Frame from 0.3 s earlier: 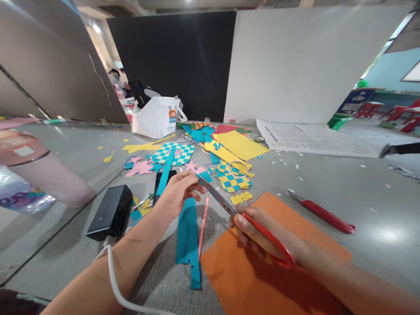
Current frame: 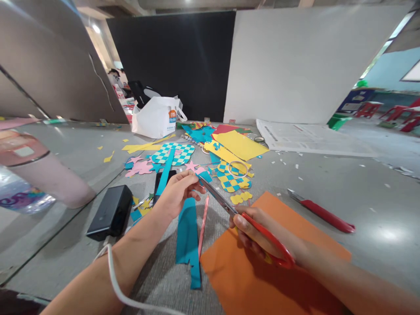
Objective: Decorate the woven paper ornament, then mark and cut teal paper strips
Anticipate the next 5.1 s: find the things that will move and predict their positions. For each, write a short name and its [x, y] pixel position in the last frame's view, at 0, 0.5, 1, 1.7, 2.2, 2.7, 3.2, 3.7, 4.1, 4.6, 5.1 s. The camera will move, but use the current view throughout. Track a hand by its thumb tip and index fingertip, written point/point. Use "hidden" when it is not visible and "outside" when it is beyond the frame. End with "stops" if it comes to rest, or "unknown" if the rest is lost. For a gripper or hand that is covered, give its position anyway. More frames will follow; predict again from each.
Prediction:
right hand: [229, 216]/[240, 231] [227, 216]/[241, 231] [225, 219]/[242, 231] [224, 223]/[242, 230] [226, 221]/[241, 230] [224, 222]/[240, 230] [227, 219]/[240, 232] [226, 220]/[240, 232] [226, 220]/[239, 232] [224, 225]/[238, 229] [225, 221]/[240, 230]

